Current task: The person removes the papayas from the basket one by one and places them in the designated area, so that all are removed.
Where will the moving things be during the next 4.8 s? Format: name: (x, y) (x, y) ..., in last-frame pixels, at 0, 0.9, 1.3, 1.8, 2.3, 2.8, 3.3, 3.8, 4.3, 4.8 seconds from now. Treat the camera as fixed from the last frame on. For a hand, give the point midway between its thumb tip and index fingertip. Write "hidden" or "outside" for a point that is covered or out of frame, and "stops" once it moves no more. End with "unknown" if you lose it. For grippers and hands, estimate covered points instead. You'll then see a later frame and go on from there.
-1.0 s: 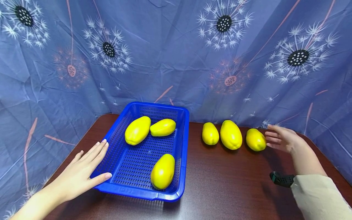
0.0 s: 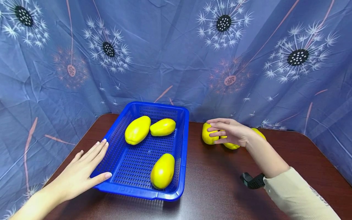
yellow papaya: (163, 171) (163, 171) (162, 172) (160, 174) (150, 168) (145, 154) (150, 140) (163, 130) (176, 126) (191, 125)
right hand: (213, 124) (163, 154) (161, 169) (154, 175) (148, 166) (147, 148) (154, 132) (168, 124) (182, 118) (198, 117)

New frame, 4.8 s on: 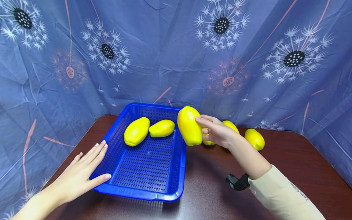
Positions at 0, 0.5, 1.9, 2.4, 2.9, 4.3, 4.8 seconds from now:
yellow papaya: (190, 126) (205, 133) (216, 166) (214, 166) (213, 164) (207, 164) (207, 164)
right hand: (197, 118) (212, 125) (221, 159) (219, 160) (218, 158) stops

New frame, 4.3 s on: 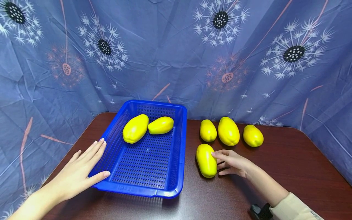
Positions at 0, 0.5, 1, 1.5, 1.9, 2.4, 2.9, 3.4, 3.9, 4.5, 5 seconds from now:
yellow papaya: (161, 125) (161, 125) (161, 125) (161, 125) (161, 125) (161, 125) (161, 125) (159, 125) (155, 130) (153, 135) (151, 129)
right hand: (216, 154) (215, 154) (219, 153) (225, 135) (213, 119) (186, 106) (171, 103) (167, 118) (165, 125) (156, 128) (156, 120)

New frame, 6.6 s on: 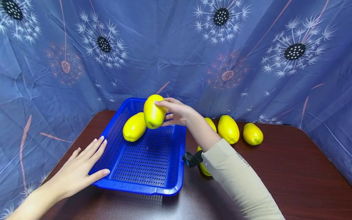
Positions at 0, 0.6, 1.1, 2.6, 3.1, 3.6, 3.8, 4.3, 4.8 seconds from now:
yellow papaya: (155, 111) (165, 113) (182, 116) (233, 129) (239, 140) (237, 153) (235, 157) (234, 161) (232, 160)
right hand: (161, 101) (172, 103) (189, 106) (242, 122) (248, 134) (245, 146) (244, 150) (241, 153) (238, 152)

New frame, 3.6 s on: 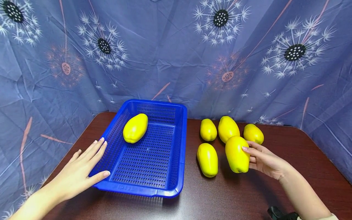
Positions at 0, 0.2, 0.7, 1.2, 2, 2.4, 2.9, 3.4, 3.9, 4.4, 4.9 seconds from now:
yellow papaya: (238, 154) (236, 158) (234, 162) (232, 161) (231, 162) (230, 161) (230, 162) (227, 160) stops
right hand: (246, 147) (244, 151) (241, 154) (239, 153) (238, 153) (238, 153) (238, 153) (239, 153) (249, 145) (244, 129) (223, 116)

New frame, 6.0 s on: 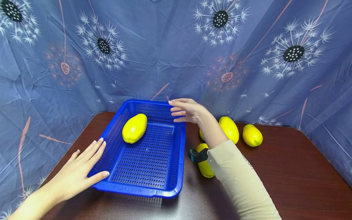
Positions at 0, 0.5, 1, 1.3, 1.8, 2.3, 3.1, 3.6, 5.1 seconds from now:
yellow papaya: (135, 128) (135, 128) (135, 128) (135, 128) (134, 127) (134, 128) (127, 121) (131, 110) (139, 111)
right hand: (173, 102) (159, 107) (147, 117) (144, 120) (142, 126) (139, 125) (132, 119) (138, 107) (147, 108)

